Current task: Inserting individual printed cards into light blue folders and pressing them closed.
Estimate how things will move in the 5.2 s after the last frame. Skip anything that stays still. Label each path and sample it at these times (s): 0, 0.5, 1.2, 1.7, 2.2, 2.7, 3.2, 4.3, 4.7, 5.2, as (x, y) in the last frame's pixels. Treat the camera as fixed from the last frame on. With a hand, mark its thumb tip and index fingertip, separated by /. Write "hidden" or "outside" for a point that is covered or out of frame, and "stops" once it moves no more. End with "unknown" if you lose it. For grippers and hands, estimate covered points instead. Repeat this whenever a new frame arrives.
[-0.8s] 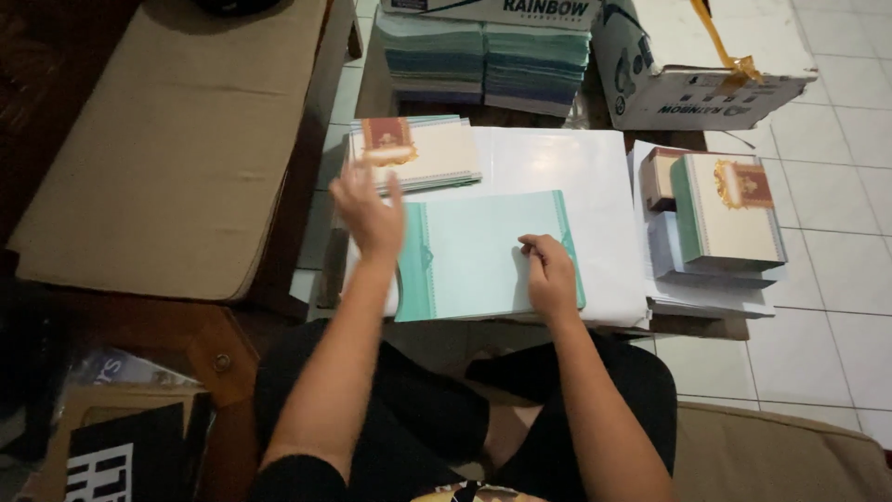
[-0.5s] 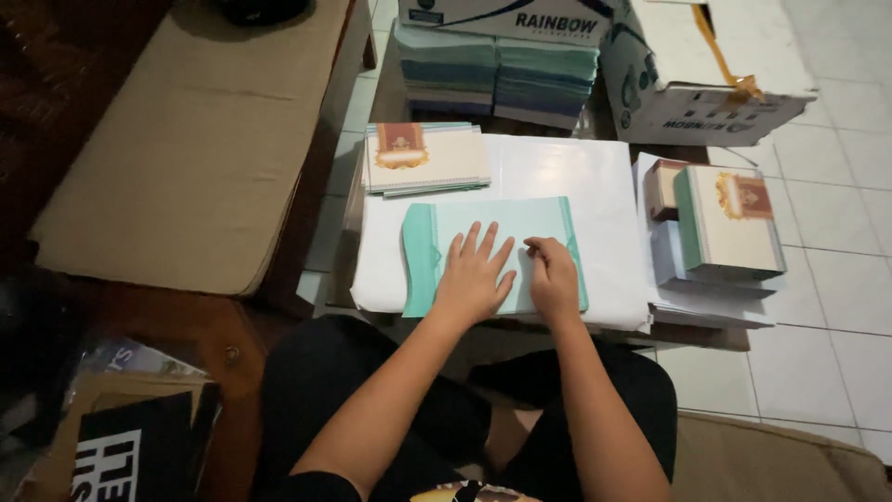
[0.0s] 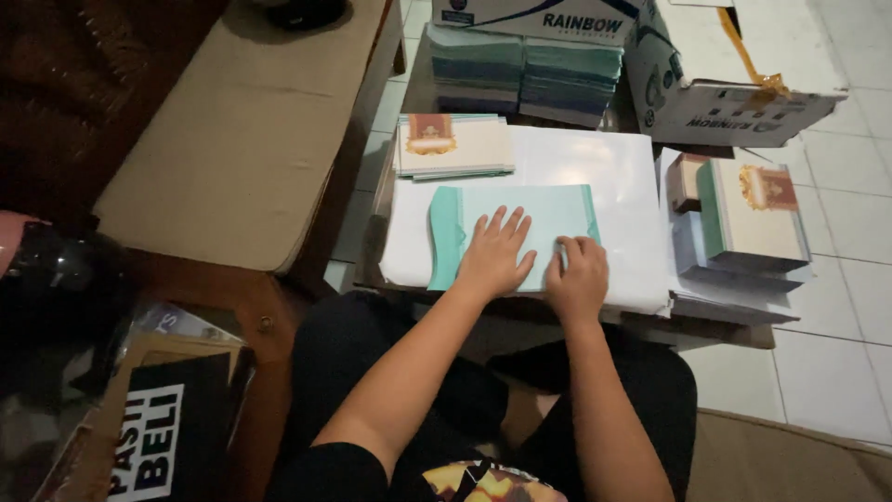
light blue and cream folding card: (511, 238) (518, 238) (507, 235) (495, 234) (488, 238) (483, 240) (481, 242) (483, 240) (485, 238) (508, 207)
left hand: (536, 254)/(529, 221) (536, 254)/(527, 225) (515, 226)/(520, 227) (499, 232)/(503, 215) (465, 217)/(467, 200) (513, 242)/(507, 213) (516, 217)/(517, 193) (513, 214)/(519, 194) (525, 232)/(542, 218) (477, 183)/(474, 177)
right hand: (557, 255)/(560, 243) (584, 267)/(606, 249) (530, 275)/(524, 252) (536, 263)/(535, 235) (534, 274)/(523, 243) (533, 256)/(518, 224) (528, 267)/(519, 235) (529, 285)/(529, 271) (524, 276)/(528, 271) (549, 249)/(564, 222)

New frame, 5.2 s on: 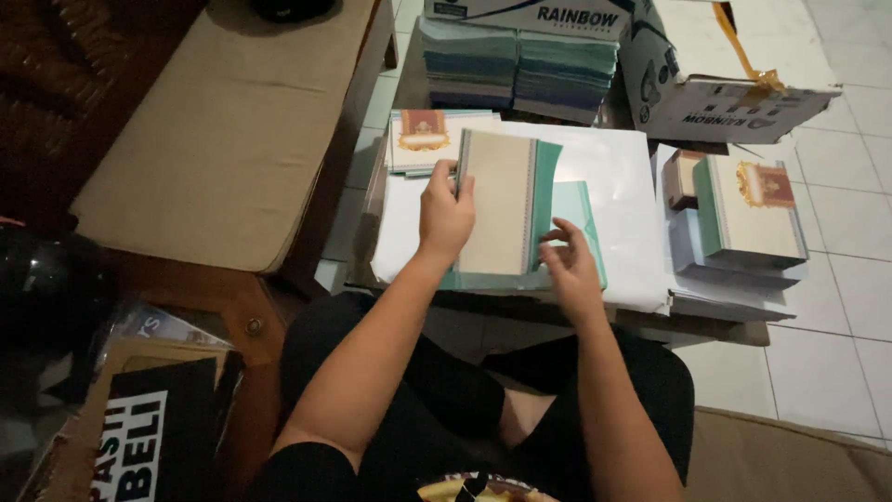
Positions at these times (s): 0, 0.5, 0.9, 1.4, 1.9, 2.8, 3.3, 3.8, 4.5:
light blue and cream folding card: (502, 204) (490, 231) (481, 231) stops
left hand: (470, 180)/(466, 173) (482, 224)/(480, 183) (502, 220)/(501, 195) (493, 228)/(503, 203) (495, 226)/(500, 201) (495, 228)/(508, 219) (503, 228)/(500, 227) (498, 232)/(503, 205) (495, 230)/(500, 203)
right hand: (544, 247)/(559, 219) (526, 256)/(535, 238) (520, 262)/(511, 237) (519, 258)/(510, 225) (521, 225)/(506, 190) (527, 264)/(550, 215) (518, 240)/(504, 248) (508, 242)/(504, 210) (508, 214)/(506, 185)

